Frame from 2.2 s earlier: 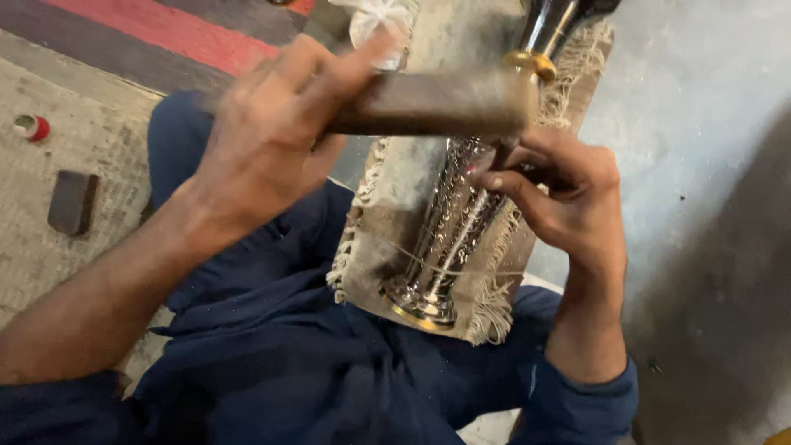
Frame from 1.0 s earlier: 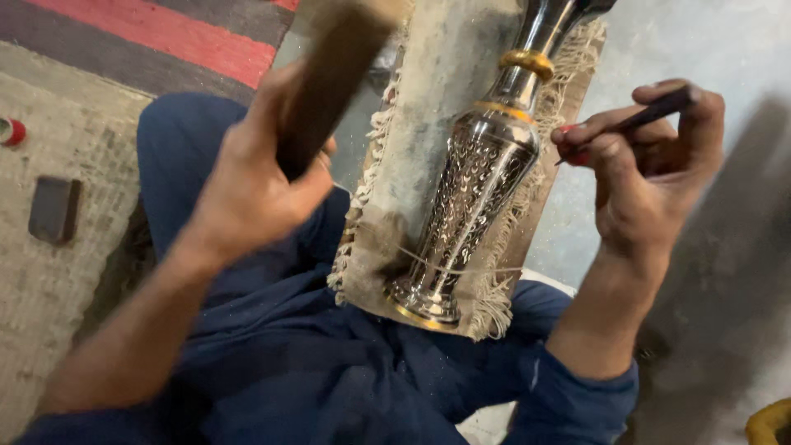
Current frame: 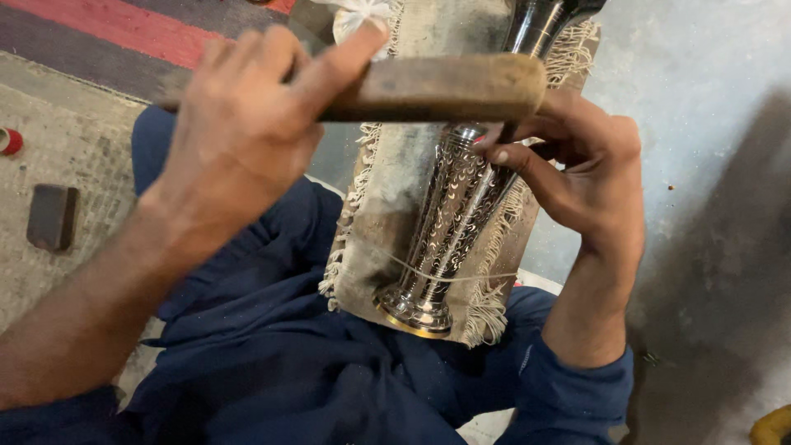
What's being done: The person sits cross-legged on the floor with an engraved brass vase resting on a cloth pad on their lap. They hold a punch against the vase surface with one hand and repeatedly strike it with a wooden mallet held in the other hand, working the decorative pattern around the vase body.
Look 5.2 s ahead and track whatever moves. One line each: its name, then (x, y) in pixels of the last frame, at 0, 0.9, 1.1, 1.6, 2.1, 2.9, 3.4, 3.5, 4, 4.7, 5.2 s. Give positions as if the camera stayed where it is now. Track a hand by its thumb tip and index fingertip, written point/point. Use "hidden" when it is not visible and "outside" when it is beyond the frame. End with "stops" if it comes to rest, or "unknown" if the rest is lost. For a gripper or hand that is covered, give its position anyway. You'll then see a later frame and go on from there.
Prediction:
wooden mallet stick: (358, 89) (386, 41) (338, 41) (359, 58) (375, 39) (349, 45) (381, 29) (361, 56) (317, 193) (300, 204) (330, 201)
dark metal punch: (507, 133) (517, 116) (517, 116) (518, 122) (523, 113) (522, 119) (520, 120) (521, 121) (655, 124) (619, 226) (523, 120)
engraved brass vase: (471, 177) (471, 177) (471, 177) (471, 177) (471, 177) (471, 177) (471, 177) (471, 177) (471, 177) (485, 165) (481, 175)
left hand: (322, 114)/(357, 26) (326, 107)/(331, 6) (333, 90)/outside (319, 68)/(348, 6) (321, 59)/outside (319, 61)/outside (323, 57)/outside (318, 72)/outside (309, 224)/(337, 168) (446, 353)/(460, 349) (325, 232)/(336, 190)
right hand: (497, 148)/(505, 101) (496, 135)/(521, 87) (498, 140)/(527, 88) (499, 137)/(523, 92) (500, 135)/(521, 96) (505, 138)/(519, 95) (502, 139)/(517, 99) (505, 143)/(523, 104) (629, 133)/(663, 113) (601, 223)/(634, 201) (506, 138)/(524, 93)

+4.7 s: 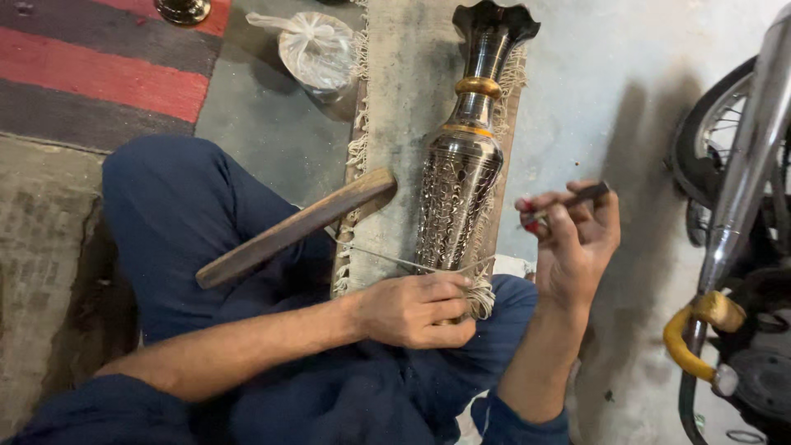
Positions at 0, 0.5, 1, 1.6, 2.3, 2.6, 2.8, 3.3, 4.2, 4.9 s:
wooden mallet stick: (298, 229) (320, 220) (372, 96) (299, 106) (337, 85) (350, 64) (349, 60) (364, 52) (356, 69) (331, 69)
dark metal punch: (567, 204) (494, 133) (484, 133) (484, 122) (485, 130) (486, 126) (486, 126) (488, 127) (505, 135) (482, 140)
left hand: (457, 333)/(470, 326) (316, 251)/(317, 209) (334, 160)/(346, 84) (313, 121)/(346, 59) (329, 102)/(362, 33) (333, 102)/(356, 34) (333, 103)/(353, 34) (337, 102)/(357, 35) (349, 142)/(342, 58) (329, 111)/(347, 42)
right hand: (555, 204)/(574, 184) (481, 148)/(493, 111) (472, 149)/(487, 113) (467, 140)/(479, 105) (474, 143)/(489, 110) (476, 142)/(488, 109) (476, 140)/(488, 106) (478, 144)/(490, 107) (485, 144)/(500, 117) (470, 157)/(480, 125)

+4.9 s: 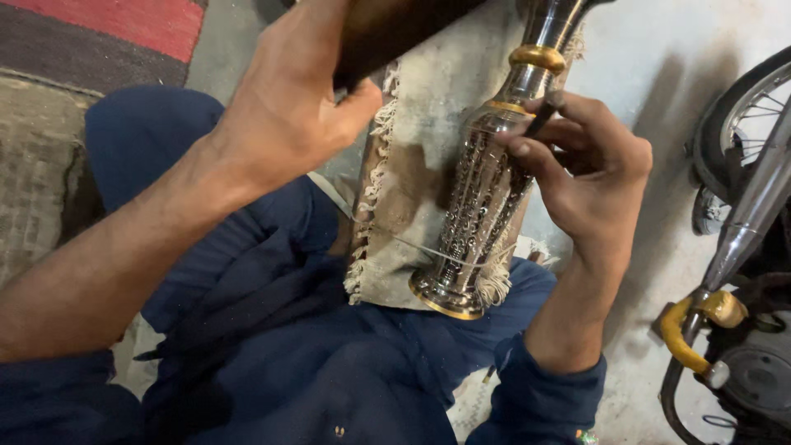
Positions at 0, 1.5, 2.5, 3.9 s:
wooden mallet stick: (389, 27) (417, 34) (389, 35) hidden
dark metal punch: (538, 122) (552, 119) (551, 120) (568, 134)
left hand: (369, 75)/outside (384, 58)/(414, 19) (370, 40)/outside unknown
right hand: (519, 141)/(539, 105) (531, 129)/(569, 92) (531, 131)/(564, 96) (544, 141)/(584, 112)

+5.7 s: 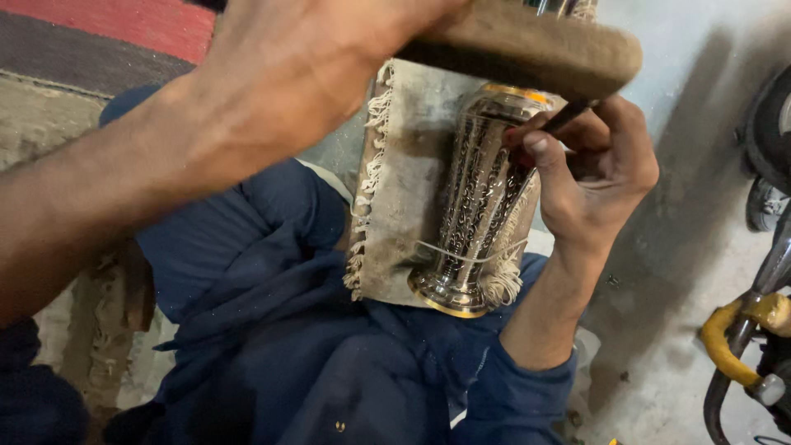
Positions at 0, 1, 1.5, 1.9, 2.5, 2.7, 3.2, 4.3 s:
wooden mallet stick: hidden (415, 68) (408, 38) (462, 35) (436, 31) (468, 28) (425, 50) outside
dark metal punch: (559, 120) (561, 128) (557, 124) (554, 126) (549, 130) (547, 130) (546, 131) (542, 115)
right hand: (539, 130)/(573, 94) (543, 135)/(575, 106) (537, 131)/(573, 107) (531, 133)/(570, 99) (529, 140)/(563, 107) (529, 143)/(561, 105) (531, 140)/(557, 101) (525, 137)/(558, 93)

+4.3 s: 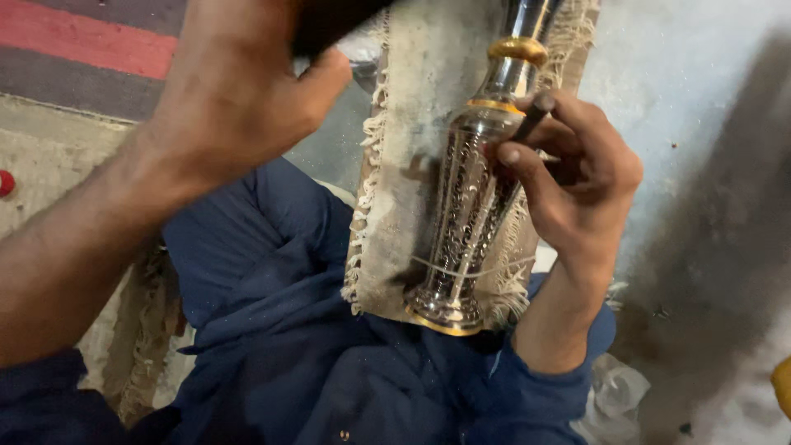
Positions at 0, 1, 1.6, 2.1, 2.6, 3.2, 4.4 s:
dark metal punch: (525, 126) (704, 241) hidden hidden (635, 439) hidden hidden
left hand: (348, 64)/(375, 12) (170, 238)/(185, 219) (257, 238)/(263, 216) (257, 243)/(261, 229) (255, 245)/(259, 236) (239, 204)/(242, 183) (249, 226)/(232, 185)
right hand: (512, 149)/(539, 103) (698, 214)/(688, 242) (581, 431)/(575, 444) (442, 312)/(441, 312) (565, 386)/(536, 397) (621, 436)/outside (511, 424)/(509, 441)

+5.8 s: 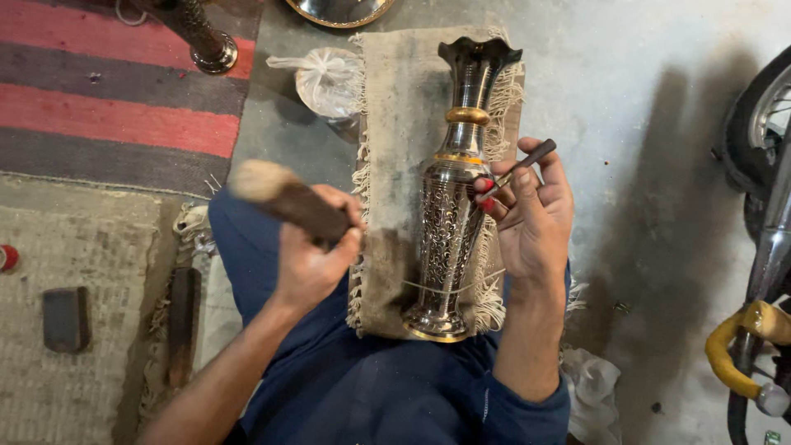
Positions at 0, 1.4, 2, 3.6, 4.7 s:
wooden mallet stick: (300, 206) (367, 142) (367, 110) (415, 98) (404, 81)
dark metal punch: (515, 171) (506, 178) (507, 179) (501, 179) (494, 175)
left hand: (355, 234)/(340, 210) (324, 208)/(337, 135) (348, 120)/(412, 79) (364, 103)/(396, 82) (372, 97)/(409, 62)
right hand: (524, 168)/(528, 144) (488, 180)/(516, 163) (486, 181)/(519, 168) (484, 184)/(513, 165) (477, 184)/(504, 166)

